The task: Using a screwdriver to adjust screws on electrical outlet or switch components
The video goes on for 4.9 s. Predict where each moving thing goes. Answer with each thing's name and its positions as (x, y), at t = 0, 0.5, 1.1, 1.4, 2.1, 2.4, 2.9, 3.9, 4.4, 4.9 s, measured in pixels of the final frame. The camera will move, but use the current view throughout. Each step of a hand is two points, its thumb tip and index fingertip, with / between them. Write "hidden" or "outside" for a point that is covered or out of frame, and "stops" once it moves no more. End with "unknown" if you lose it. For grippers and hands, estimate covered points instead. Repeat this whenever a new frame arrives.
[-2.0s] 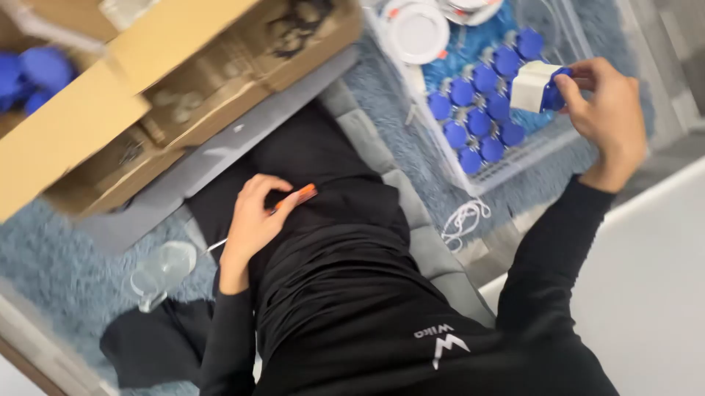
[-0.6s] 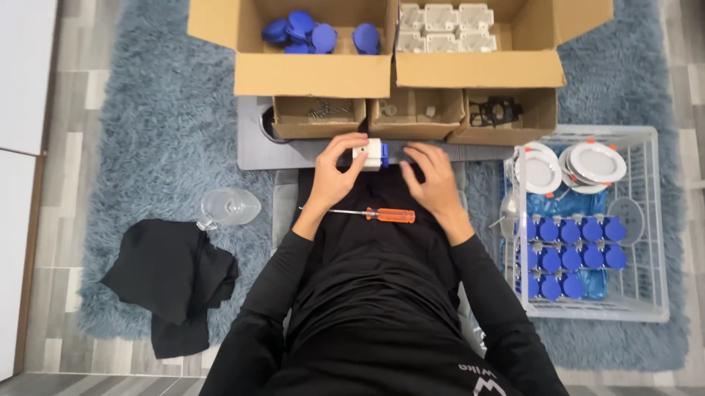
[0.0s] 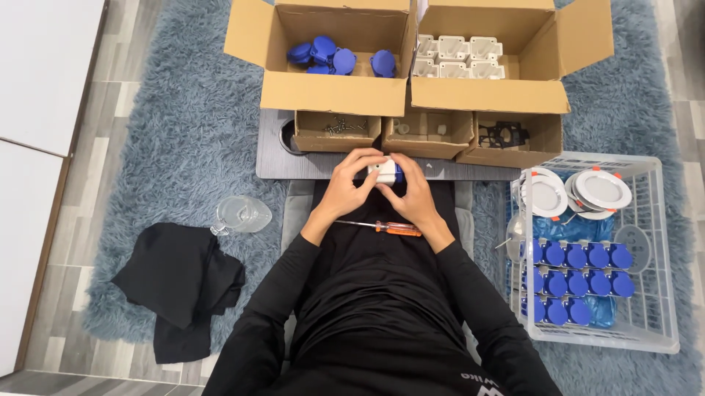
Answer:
orange-handled screwdriver: (377, 225) (377, 225) (377, 225) (377, 225) (377, 225) (377, 225) (375, 221) (456, 195) stops
left hand: (377, 170)/(386, 160) (382, 170)/(383, 152) (389, 164)/(371, 160) (380, 170)/(380, 154) (421, 137)/(417, 133) (395, 180)/(394, 162) (392, 179)/(390, 165) (392, 179)/(397, 153) stops
right hand: (376, 183)/(392, 154) (377, 183)/(391, 153) (374, 182)/(390, 152) (376, 182)/(389, 152) (375, 182)/(390, 156) (378, 181)/(392, 150) (389, 227)/(393, 202) (494, 198)/(491, 193) (497, 196)/(495, 190) (488, 196)/(486, 190)

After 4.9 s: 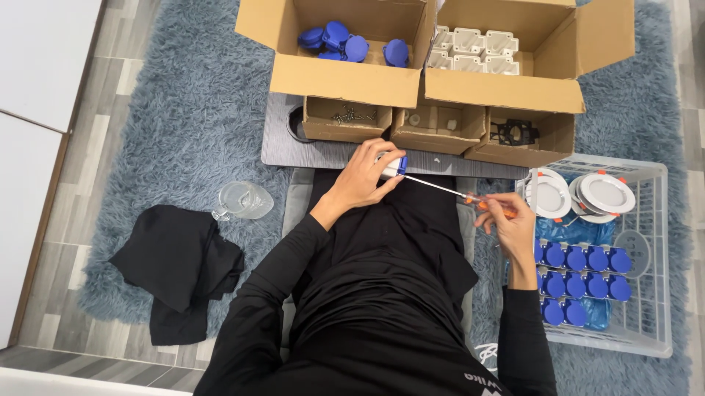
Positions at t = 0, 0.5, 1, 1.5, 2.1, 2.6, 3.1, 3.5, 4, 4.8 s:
right hand: (493, 200)/(490, 194) (497, 194)/(482, 191) (493, 193)/(482, 192) (497, 195)/(488, 195) (493, 202)/(494, 197) (493, 202)/(498, 190) (494, 200)/(498, 182) stops

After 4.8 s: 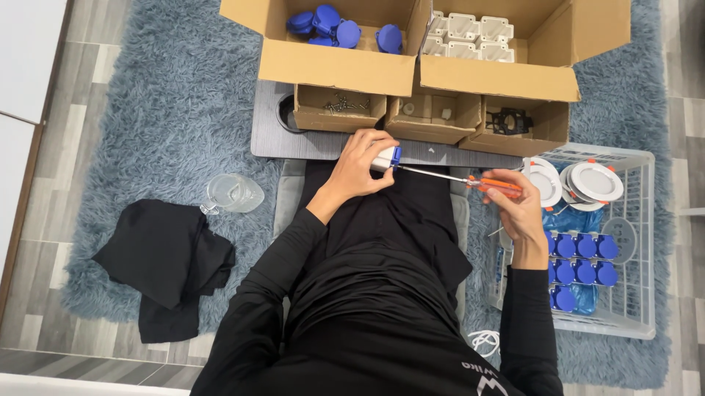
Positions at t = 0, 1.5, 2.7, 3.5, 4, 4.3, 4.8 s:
left hand: (391, 169)/(397, 143) (408, 169)/(410, 158) (389, 168)/(399, 132) (394, 169)/(390, 164) (393, 168)/(389, 165) (393, 167)/(390, 164) (396, 166)/(392, 156)
right hand: (490, 189)/(495, 168) (500, 189)/(497, 183) (511, 185)/(505, 176) (500, 183)/(495, 178) (499, 183)/(492, 179) (491, 184)/(485, 180) (491, 183)/(482, 181)

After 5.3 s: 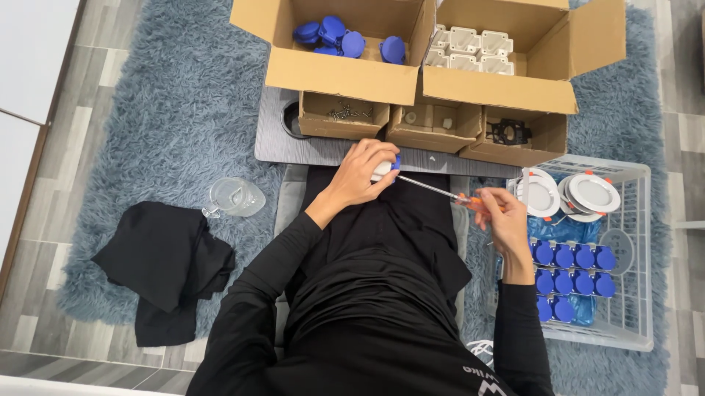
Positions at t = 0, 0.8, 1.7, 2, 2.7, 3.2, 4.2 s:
orange-handled screwdriver: (455, 196) (455, 194) (456, 195) (460, 191) (459, 194) (465, 196) (478, 196)
left hand: (399, 172)/(395, 161) (396, 169)/(394, 162) (396, 168)/(395, 161) (396, 175)/(395, 162) (391, 178)/(395, 162) (393, 179)/(400, 160) (361, 123)/(356, 122)
right hand: (487, 192)/(480, 189) (491, 189)/(476, 188) (492, 189)/(478, 188) (483, 202)/(494, 186) (491, 195)/(487, 185) (494, 198)/(491, 193) (506, 210)/(508, 202)

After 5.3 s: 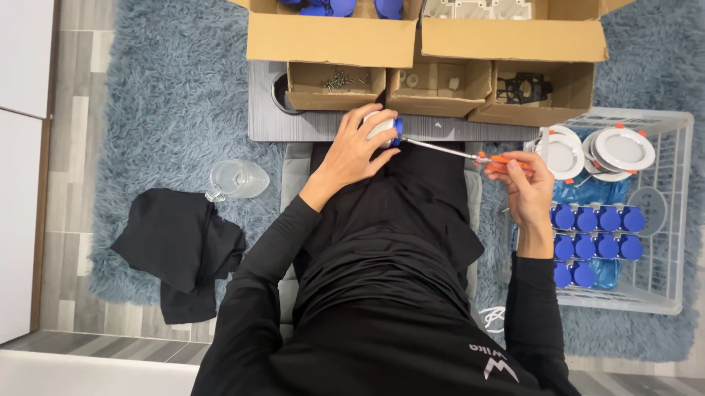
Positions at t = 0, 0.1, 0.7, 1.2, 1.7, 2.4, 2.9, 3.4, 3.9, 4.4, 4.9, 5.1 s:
left hand: (400, 148)/(398, 132) (400, 145)/(397, 133) (394, 142)/(396, 133) (394, 139)/(400, 131) (390, 141)/(399, 134) (390, 141)/(397, 134) (396, 139)/(398, 132) (383, 120)/(386, 121) (386, 133)/(385, 111) (391, 148)/(395, 121) (395, 146)/(391, 137) (393, 145)/(392, 134)
right hand: (516, 161)/(509, 152) (513, 161)/(507, 153) (503, 162)/(499, 153) (484, 168)/(488, 156) (494, 161)/(500, 144) (495, 156)/(484, 154) (496, 165)/(492, 157) (504, 162)/(499, 155) (509, 166)/(507, 151) (522, 159)/(517, 150) (515, 160)/(508, 154) (516, 160)/(509, 154)

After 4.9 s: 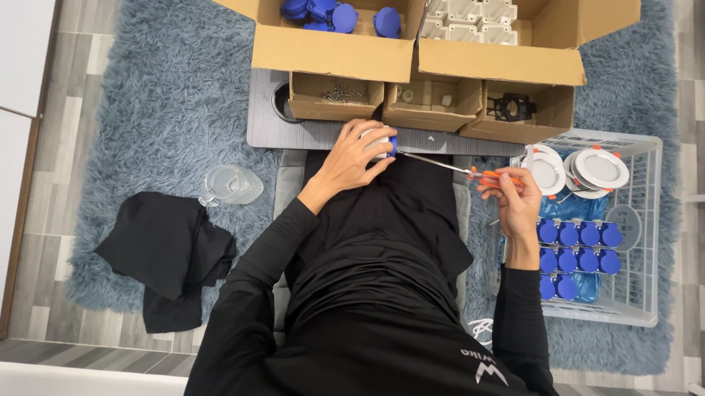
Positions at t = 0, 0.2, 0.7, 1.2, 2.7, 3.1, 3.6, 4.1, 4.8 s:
white socket with blue cover: (380, 145) (380, 145) (383, 144) (383, 143) (378, 139) (379, 142) (387, 142) (385, 143) (404, 169)
orange-handled screwdriver: (465, 171) (464, 173) (460, 170) (458, 169) (466, 172) (442, 186) (405, 198) (407, 199) (411, 206)
left hand: (395, 158)/(391, 148) (393, 156)/(393, 146) (395, 156)/(397, 145) (392, 155)/(397, 146) (398, 152)/(402, 148) (355, 102)/(351, 107) (380, 165)/(401, 142) (379, 159)/(400, 137) (408, 187)/(417, 167)
right hand: (507, 175)/(501, 169) (508, 175)/(502, 169) (499, 174)/(493, 168) (481, 181)/(487, 170) (497, 179)/(496, 171) (468, 187)/(466, 181) (422, 211)/(419, 197) (426, 205)/(424, 193) (437, 173)/(438, 155)

